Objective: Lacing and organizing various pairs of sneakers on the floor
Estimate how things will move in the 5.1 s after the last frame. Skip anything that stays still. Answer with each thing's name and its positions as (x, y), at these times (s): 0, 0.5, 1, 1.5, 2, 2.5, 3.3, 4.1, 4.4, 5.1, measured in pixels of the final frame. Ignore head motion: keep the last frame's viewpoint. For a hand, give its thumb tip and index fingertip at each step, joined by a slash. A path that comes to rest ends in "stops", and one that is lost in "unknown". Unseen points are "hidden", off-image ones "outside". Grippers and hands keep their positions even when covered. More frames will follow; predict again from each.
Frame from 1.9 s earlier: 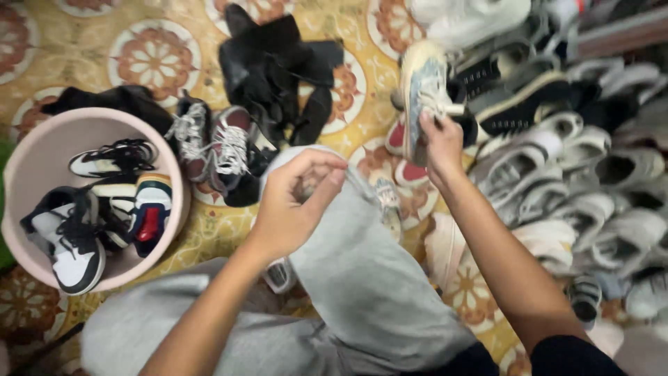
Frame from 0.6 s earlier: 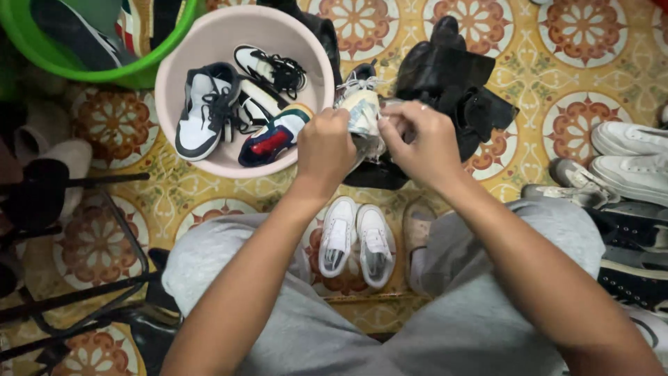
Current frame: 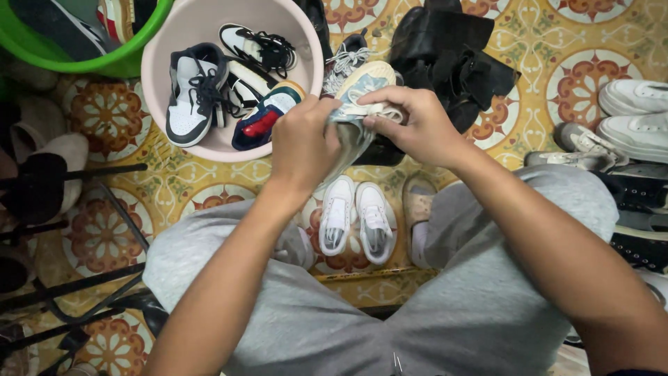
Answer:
light blue and cream patterned sneaker: (356, 110) (350, 121) (350, 126) (352, 127) (353, 136) (356, 136) (366, 147) (352, 133) (353, 135) (330, 132)
left hand: (330, 126)/(341, 107) (325, 127)/(339, 101) (331, 130)/(343, 110) (332, 135)/(347, 121) (327, 137)/(344, 127) (322, 135)/(338, 125) (336, 150)/(352, 144) (327, 140)/(340, 123) (325, 136)/(338, 117) (309, 139)/(323, 115)
right hand: (368, 125)/(360, 104) (380, 135)/(359, 87) (371, 135)/(355, 109) (365, 126)/(365, 127) (369, 121)/(374, 123) (403, 81)/(402, 83) (508, 14)/(500, 38) (377, 130)/(378, 120) (391, 113)/(383, 97) (438, 99)/(445, 74)

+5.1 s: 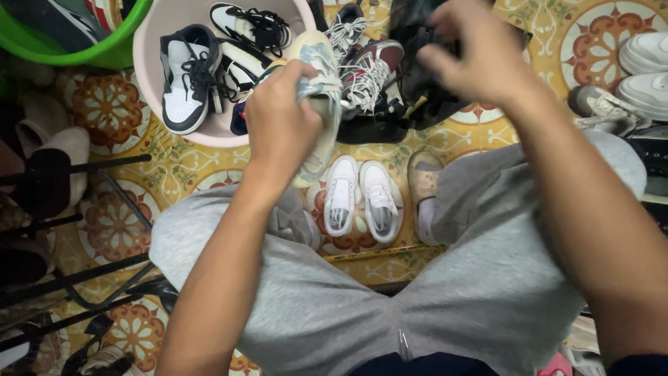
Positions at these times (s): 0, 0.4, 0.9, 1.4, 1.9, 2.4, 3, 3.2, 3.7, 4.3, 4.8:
light blue and cream patterned sneaker: (318, 96) (348, 111) (368, 130) (371, 128) (350, 93) (349, 95) (335, 84) (333, 82) (309, 71) (236, 59) (341, 72)
left hand: (298, 105)/(310, 77) (330, 114)/(343, 100) (347, 136)/(357, 126) (350, 126)/(360, 116) (336, 101)/(336, 90) (332, 91)/(333, 85) (306, 74)/(304, 67) (308, 76)/(306, 69) (280, 65)/(276, 56) (211, 43)/(204, 49) (321, 78)/(315, 79)
right hand: (432, 55)/(438, 27) (366, 97)/(368, 91) (418, 25)/(438, 21) (383, 68)/(386, 60) (359, 99)/(367, 83) (358, 99)/(369, 94) (363, 114)/(371, 122) (363, 120)/(356, 126) (367, 146)/(365, 152) (381, 172)/(378, 152) (356, 87)/(384, 106)

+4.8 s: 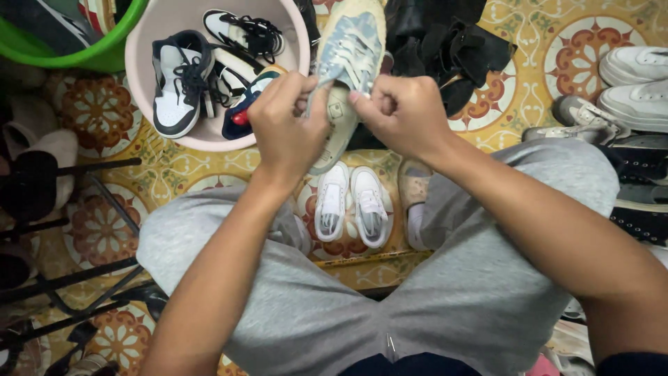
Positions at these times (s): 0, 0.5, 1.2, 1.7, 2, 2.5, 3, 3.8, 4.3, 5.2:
light blue and cream patterned sneaker: (342, 81) (345, 78) (341, 106) (337, 103) (336, 100) (332, 91) (339, 88) (343, 78) (339, 99) (374, 62)
left hand: (323, 87)/(317, 87) (325, 88)/(320, 90) (335, 105)/(330, 84) (326, 103)/(322, 88) (324, 101)/(322, 92) (294, 69)/(294, 64) (302, 93)/(304, 62) (301, 76)/(294, 54) (315, 109)/(313, 131) (345, 155)/(337, 164)
right hand: (356, 96)/(383, 115) (348, 118)/(378, 140) (356, 130)/(375, 142) (356, 129)/(373, 135) (355, 129)/(374, 136) (364, 105)/(380, 125) (367, 109)/(384, 121) (385, 79)/(403, 91) (381, 88)/(391, 94) (423, 48)/(436, 61)

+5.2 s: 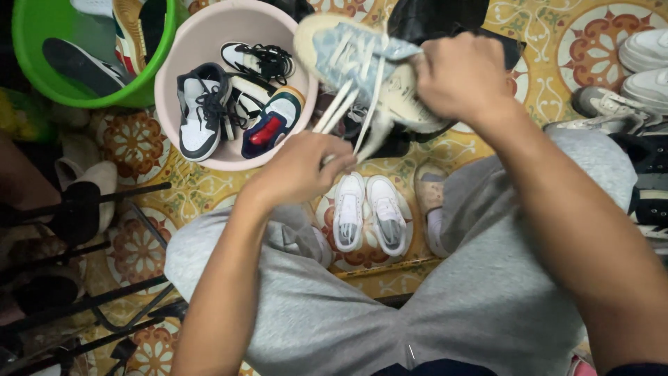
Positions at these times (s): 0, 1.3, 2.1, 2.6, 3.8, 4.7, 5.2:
light blue and cream patterned sneaker: (374, 71) (353, 59) (351, 91) (355, 104) (340, 94) (346, 104) (349, 109)
left hand: (348, 163)/(342, 173) (340, 103)/(331, 98) (327, 116)/(328, 108) (334, 128)/(338, 126) (306, 115)/(306, 109) (316, 127)/(318, 127) (309, 116)/(305, 120)
right hand: (421, 54)/(436, 65) (388, 78)/(404, 95) (377, 97)/(373, 69) (377, 113)/(376, 100) (381, 95)/(381, 83) (379, 101)/(378, 98) (393, 89)/(391, 95)

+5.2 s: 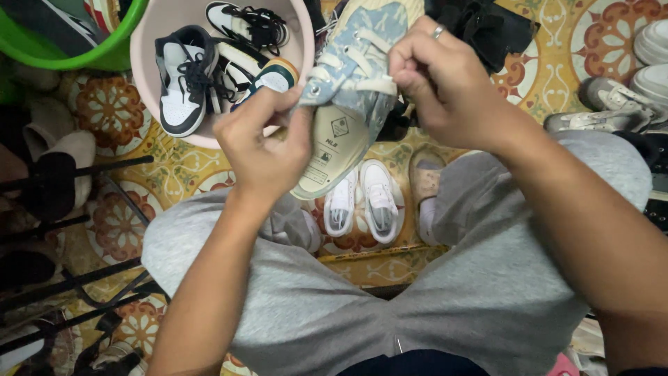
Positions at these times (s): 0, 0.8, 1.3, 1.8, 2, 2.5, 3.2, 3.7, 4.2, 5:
light blue and cream patterned sneaker: (350, 92) (343, 85) (339, 92) (327, 82) (333, 81) (339, 93) (331, 68) (332, 89) (334, 97) (311, 90)
left hand: (305, 98)/(301, 103) (304, 101)/(303, 98) (291, 89)/(290, 92) (284, 98)/(284, 94) (292, 101)/(292, 100) (304, 108)/(304, 104) (280, 72)/(282, 63) (286, 82)/(290, 78) (283, 85)/(286, 74) (259, 78)/(260, 67)
right hand: (399, 71)/(397, 77) (386, 77)/(381, 83) (387, 71)/(386, 76) (373, 96)/(373, 63) (362, 102)/(366, 76) (357, 104)/(363, 101) (377, 84)/(380, 89) (357, 113)/(362, 131) (363, 165)/(372, 166) (350, 164)/(352, 191)

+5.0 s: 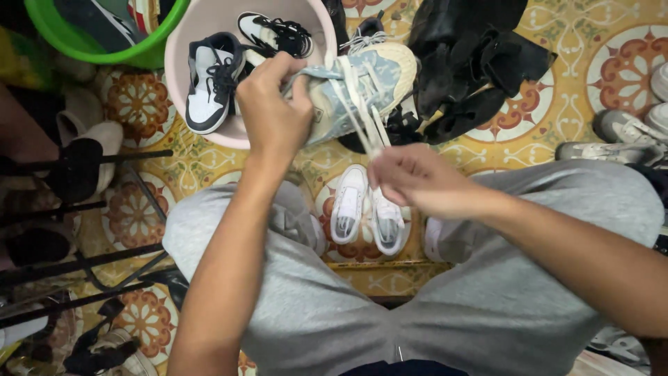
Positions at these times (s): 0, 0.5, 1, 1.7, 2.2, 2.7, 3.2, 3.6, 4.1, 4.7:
light blue and cream patterned sneaker: (344, 96) (338, 100) (329, 99) (317, 89) (297, 67) (356, 90) (394, 88) (399, 89) (394, 99) (400, 115)
left hand: (298, 80)/(301, 71) (292, 87)/(296, 76) (293, 86)/(304, 73) (274, 63)/(274, 61) (258, 58)/(258, 49) (314, 81)/(314, 76) (365, 101)/(363, 108) (388, 110)/(375, 102) (383, 104)/(381, 83) (378, 123)/(373, 126)
right hand: (376, 169)/(374, 196) (397, 257)/(410, 253) (381, 201)/(386, 222) (394, 217)/(423, 218) (400, 179)/(407, 182) (391, 156)/(391, 151) (392, 132)/(419, 144) (421, 112)/(438, 121) (425, 113)/(437, 115) (441, 108)/(451, 111)

